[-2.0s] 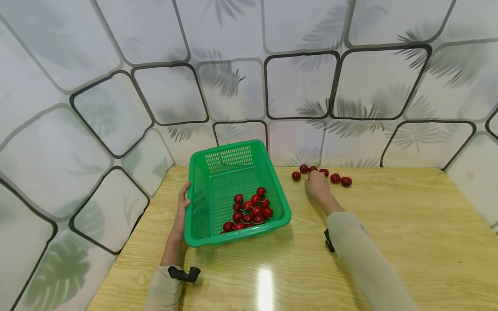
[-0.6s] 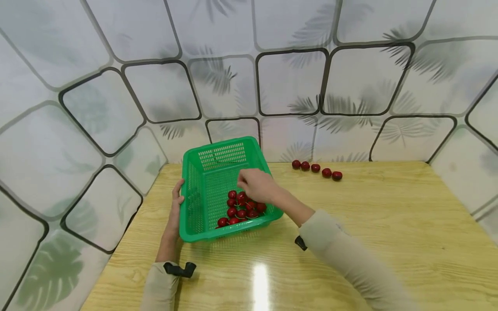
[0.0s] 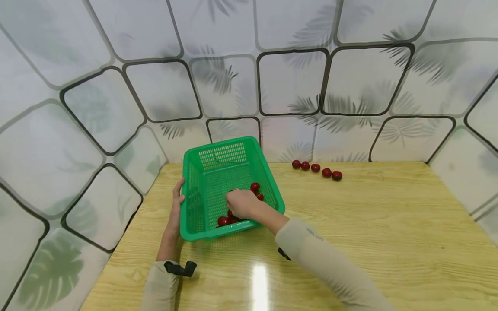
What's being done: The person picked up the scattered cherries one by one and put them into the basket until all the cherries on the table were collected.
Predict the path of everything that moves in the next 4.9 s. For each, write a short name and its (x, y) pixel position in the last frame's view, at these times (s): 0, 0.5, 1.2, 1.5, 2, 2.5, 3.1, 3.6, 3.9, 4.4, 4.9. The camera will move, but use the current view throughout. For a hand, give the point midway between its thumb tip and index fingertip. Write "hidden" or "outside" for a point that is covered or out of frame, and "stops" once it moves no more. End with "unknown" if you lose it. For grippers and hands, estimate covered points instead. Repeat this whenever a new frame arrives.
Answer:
red cherry: (337, 175) (337, 175) (337, 175) (337, 175) (337, 175) (337, 175) (336, 180) (336, 181) (335, 180) (337, 178) (321, 168)
right hand: (230, 206) (234, 203) (234, 210) (233, 214) (248, 195) (342, 163) (338, 174) (346, 184) (344, 186) (341, 186) (325, 175)

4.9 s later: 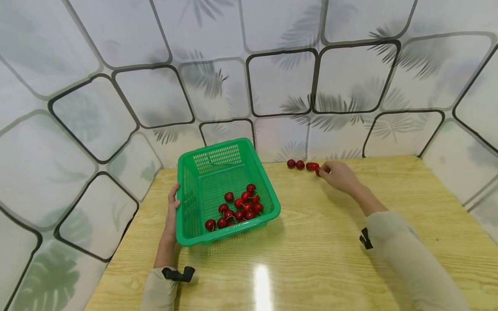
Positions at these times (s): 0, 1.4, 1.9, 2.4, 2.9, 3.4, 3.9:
right hand: (319, 173) (241, 207) (240, 206) (238, 205) (237, 204) stops

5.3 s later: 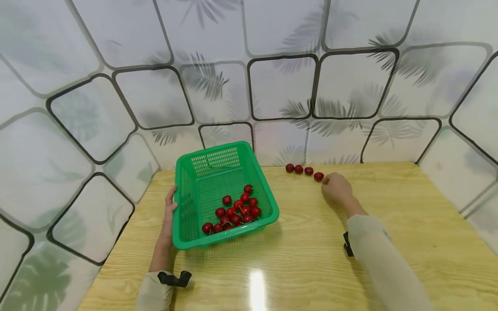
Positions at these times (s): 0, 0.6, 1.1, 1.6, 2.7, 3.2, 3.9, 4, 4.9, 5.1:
red cherry: (318, 176) (308, 169) (234, 189) (237, 196) stops
red cherry: (309, 171) (309, 171) (309, 171) (309, 171) (309, 174) (311, 183) (299, 173) (294, 169) (222, 197) (220, 199)
right hand: (322, 184) (309, 171) (243, 197) (244, 191) (317, 176) (324, 189) (311, 178) (304, 175) (238, 203) (238, 205)

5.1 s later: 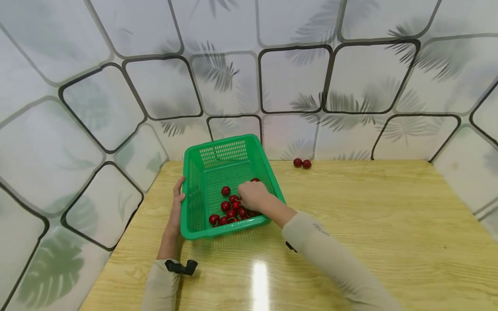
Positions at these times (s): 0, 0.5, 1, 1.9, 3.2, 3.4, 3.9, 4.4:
red cherry: (307, 164) (307, 165) (307, 165) (321, 173) (238, 192) stops
right hand: (246, 199) (291, 160) (311, 163) (329, 178) (245, 198) (245, 198) (243, 195) (241, 181)

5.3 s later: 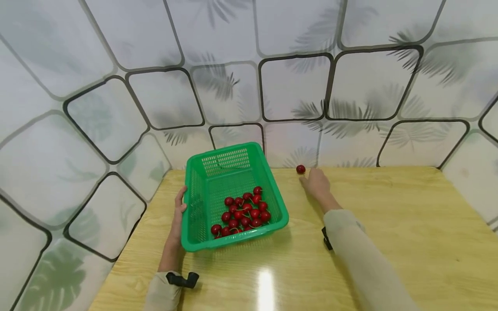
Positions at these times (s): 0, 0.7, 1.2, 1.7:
red cherry: (300, 169) (300, 170) (295, 156) hidden
right hand: (305, 180) (307, 178) (293, 167) unknown

